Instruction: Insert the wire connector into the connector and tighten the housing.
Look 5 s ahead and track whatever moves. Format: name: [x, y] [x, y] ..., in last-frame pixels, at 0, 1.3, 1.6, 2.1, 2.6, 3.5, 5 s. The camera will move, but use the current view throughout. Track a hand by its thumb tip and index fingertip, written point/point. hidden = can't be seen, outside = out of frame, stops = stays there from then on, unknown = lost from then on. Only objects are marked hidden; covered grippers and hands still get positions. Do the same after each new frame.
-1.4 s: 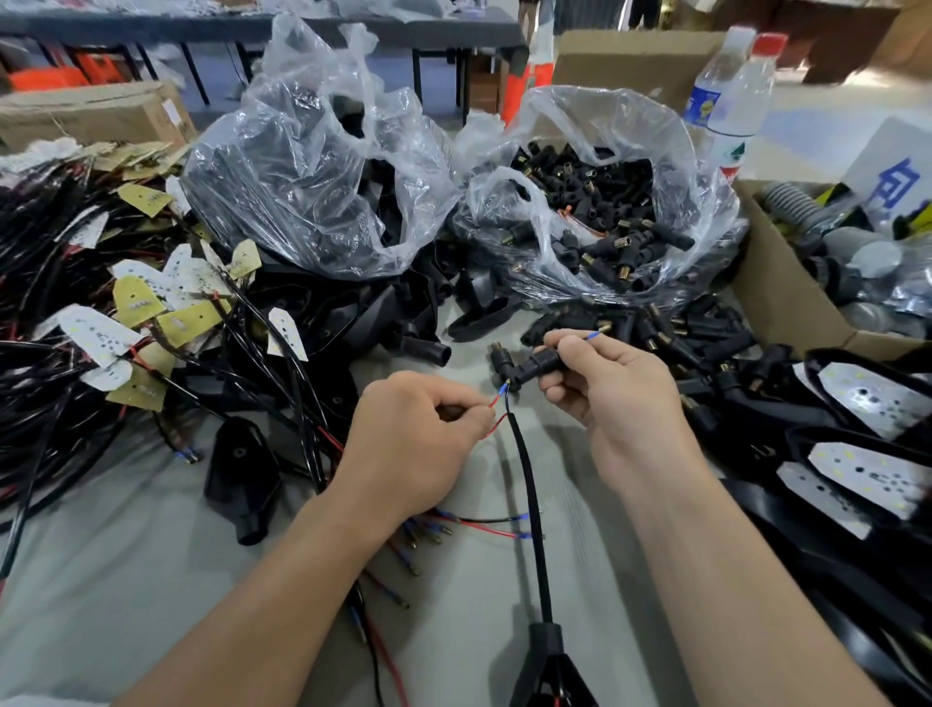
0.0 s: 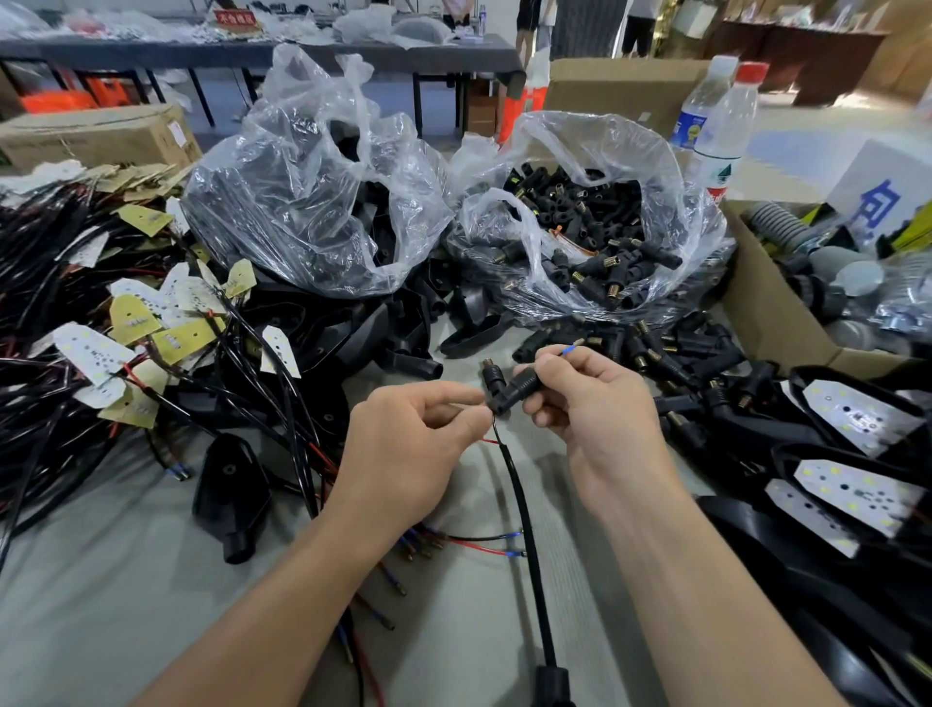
black lamp housing with fitted LED board and cable: [552, 691] [530, 603] [550, 619] [563, 660] [526, 705] [489, 683] [455, 668]
black connector stalk with brass thread: [518, 388] [504, 410] [542, 428] [553, 424] [547, 418] [546, 377] [521, 391]
left hand: [483, 410]/[489, 402] [507, 430]/[523, 420] [539, 436]/[569, 461] [571, 452]/[565, 471] [541, 432]/[562, 440] [533, 434]/[532, 438] [507, 414]/[506, 408]
right hand: [535, 367]/[533, 362] [516, 368]/[528, 358] [551, 341]/[557, 336] [578, 337]/[580, 335] [566, 350]/[571, 346] [566, 340]/[549, 349] [533, 358]/[517, 378]

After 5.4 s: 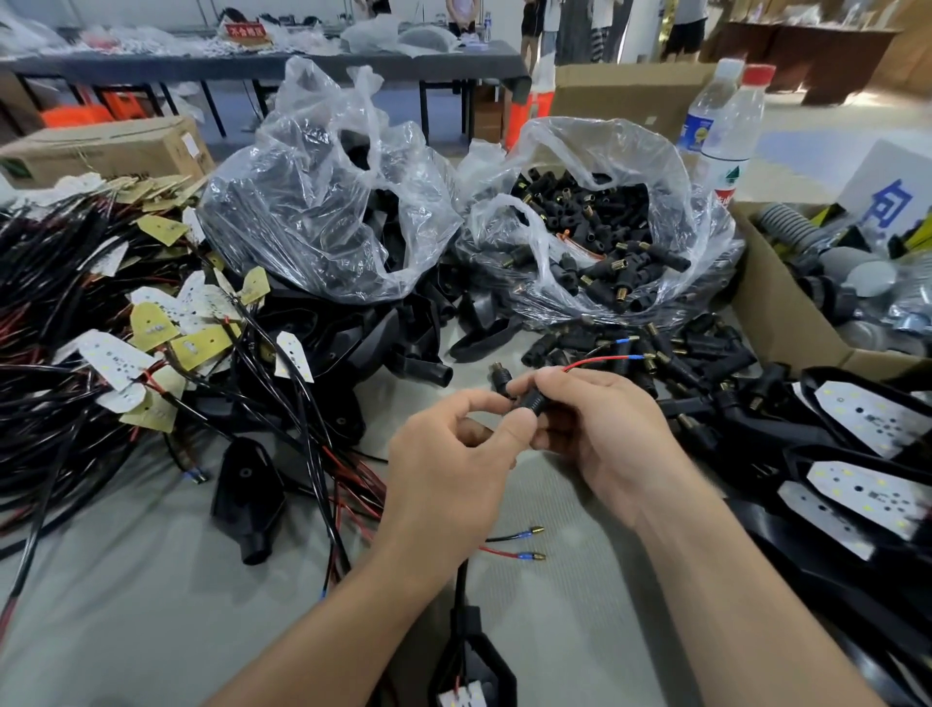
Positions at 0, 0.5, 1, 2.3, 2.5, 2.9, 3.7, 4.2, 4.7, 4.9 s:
black lamp housing with fitted LED board and cable: [472, 671] [470, 620] [475, 542] [475, 432] [485, 438] [500, 447] [491, 442] [476, 430] [471, 438] [476, 442]
black connector stalk with brass thread: [533, 399] [562, 380] [578, 362] [558, 375] [558, 383] [561, 399] [558, 406] [548, 397] [538, 405] [539, 413]
left hand: [529, 415]/[523, 399] [524, 432]/[518, 478] [534, 437]/[545, 425] [487, 411]/[496, 393] [497, 423]/[523, 401] [514, 431]/[542, 414] [521, 431]/[514, 413] [509, 413]/[499, 396] [502, 424]/[495, 410] [507, 430]/[500, 414]
right hand: [535, 375]/[509, 392] [576, 341]/[550, 356] [600, 330]/[571, 347] [565, 346]/[572, 358] [567, 353]/[559, 368] [558, 342]/[573, 381] [552, 373]/[588, 397] [548, 357]/[569, 392] [533, 379]/[564, 397] [537, 395]/[569, 403]

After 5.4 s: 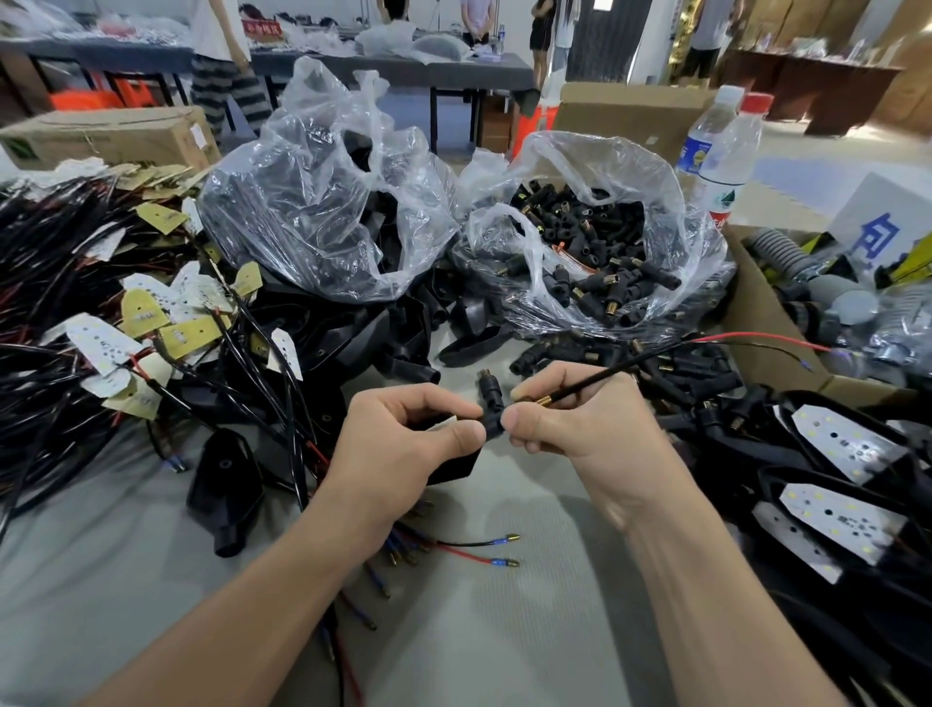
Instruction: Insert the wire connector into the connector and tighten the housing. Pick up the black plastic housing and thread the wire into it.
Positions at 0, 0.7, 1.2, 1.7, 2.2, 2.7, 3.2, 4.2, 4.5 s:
black lamp housing with fitted LED board and cable: [453, 445] [476, 403] [474, 392] [487, 394] [476, 388] [455, 382] [560, 413] [812, 547] [812, 547]
black connector stalk with brass thread: [513, 415] [544, 383] [544, 376] [549, 369] [544, 362] [518, 368] [645, 401] [859, 556] [922, 602]
left hand: [484, 428]/[479, 410] [452, 390]/[446, 380] [435, 383]/[459, 377] [462, 397]/[469, 378] [452, 387]/[457, 377] [425, 376]/[434, 374] [565, 399]/[582, 407] [681, 445]/[720, 446] [481, 403]/[498, 394]
right hand: [496, 421]/[515, 404] [533, 379]/[549, 375] [536, 359]/[543, 366] [543, 345]/[535, 358] [553, 334]/[547, 348] [522, 386]/[505, 355] [732, 424]/[656, 383] [719, 509]/[682, 460] [539, 477]/[535, 437]

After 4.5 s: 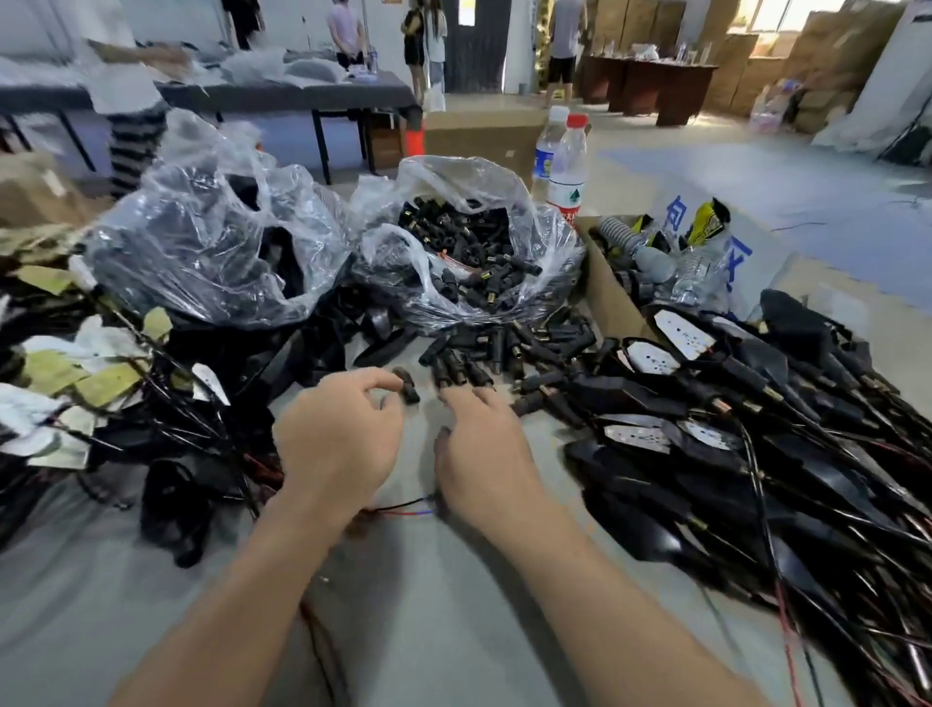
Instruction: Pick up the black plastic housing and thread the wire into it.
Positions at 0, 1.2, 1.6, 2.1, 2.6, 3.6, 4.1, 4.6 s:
white and yellow LED board with black cable: hidden [290, 354] [391, 325] [436, 294] [438, 294] [468, 297] [429, 336] [508, 344]
black plastic housing shell: hidden hidden hidden hidden [321, 444] [371, 400] [371, 401] [390, 412]
left hand: [390, 388]/[403, 379] [358, 398]/[389, 338] [344, 377]/[297, 305] [317, 386]/[315, 307] [206, 417]/[212, 328] [353, 400]/[369, 401] [353, 379]/[370, 385] [366, 375]/[383, 413]
right hand: [449, 438]/[441, 409] [346, 451]/[342, 464] [412, 349]/[389, 357] [446, 329]/[440, 336] [437, 338]/[425, 347] [435, 342]/[422, 342] [398, 366]/[389, 368] [410, 351]/[415, 368]

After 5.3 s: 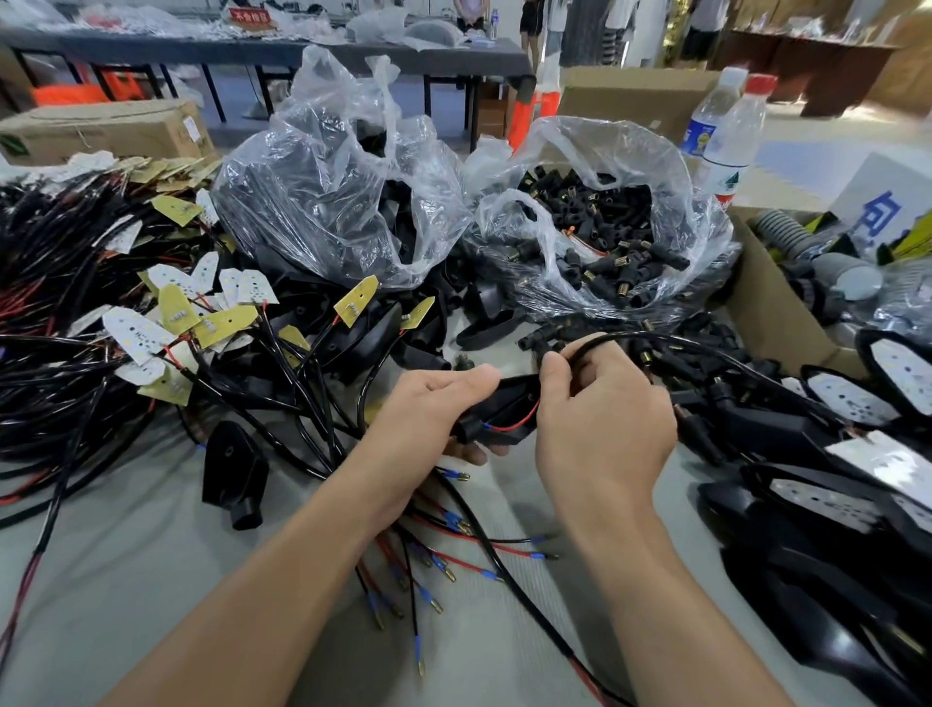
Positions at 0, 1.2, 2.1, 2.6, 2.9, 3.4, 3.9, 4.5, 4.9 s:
white and yellow LED board with black cable: [677, 343] [652, 346] [666, 359] [661, 350] [670, 335] [663, 345] [677, 350] [679, 344] [671, 357]
black plastic housing shell: [502, 410] [485, 391] [466, 406] [482, 407] [504, 394] [512, 373] [513, 359] [513, 366] [515, 371]
left hand: [497, 373]/[524, 408] [469, 386]/[489, 373] [436, 335]/[482, 383] [427, 334]/[469, 379] [473, 380]/[490, 379] [467, 382]/[482, 372] [468, 379]/[487, 359] [466, 378]/[487, 368] [478, 380]/[499, 369]
right hand: [557, 344]/[561, 368] [524, 374]/[524, 362] [508, 384]/[508, 372] [505, 375]/[504, 381] [526, 355]/[523, 363] [524, 363]/[545, 352] [532, 346]/[535, 371] [533, 340]/[531, 364] [505, 356]/[521, 388]

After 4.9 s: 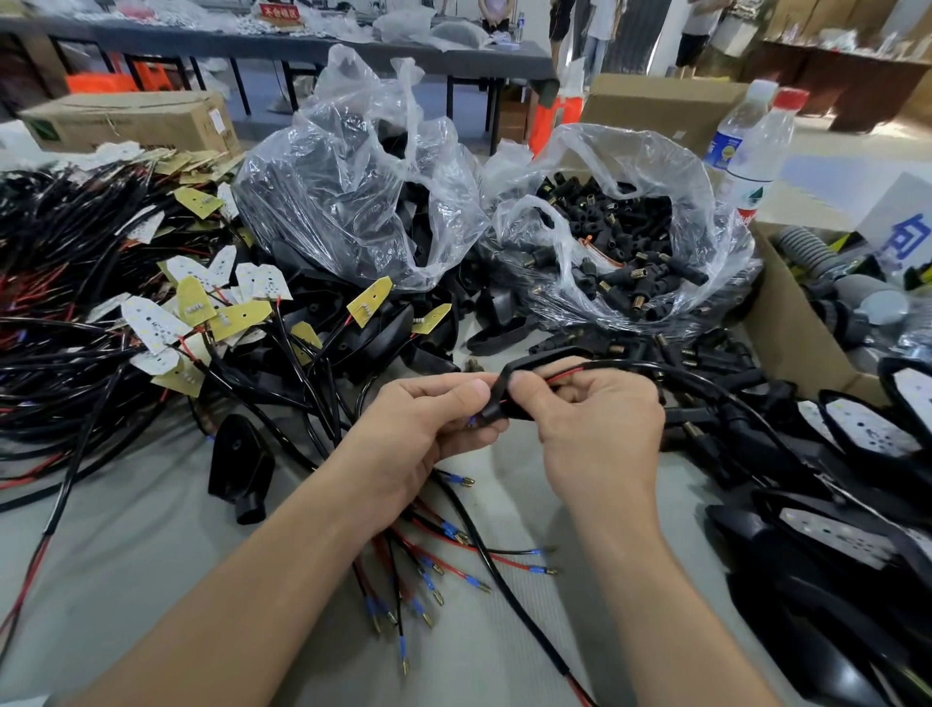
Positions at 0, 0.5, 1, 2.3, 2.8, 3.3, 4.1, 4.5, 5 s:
white and yellow LED board with black cable: [684, 376] [646, 342] [602, 380] [467, 446] [499, 453] [562, 455] [543, 469] [510, 398] [513, 392]
black plastic housing shell: [524, 382] [526, 348] [527, 415] [476, 399] [533, 385] [556, 379] [493, 399] [454, 367] [454, 369]
left hand: [486, 389]/[507, 379] [449, 377]/[464, 360] [411, 359]/[422, 332] [442, 531]/[465, 530] unknown
right hand: [515, 366]/[530, 399] [513, 363]/[546, 365] [509, 409]/[505, 377] [491, 373]/[464, 384] [540, 367]/[522, 380] [566, 357]/[536, 360] [507, 363]/[473, 391] [515, 410]/[511, 419] [517, 397]/[509, 414]

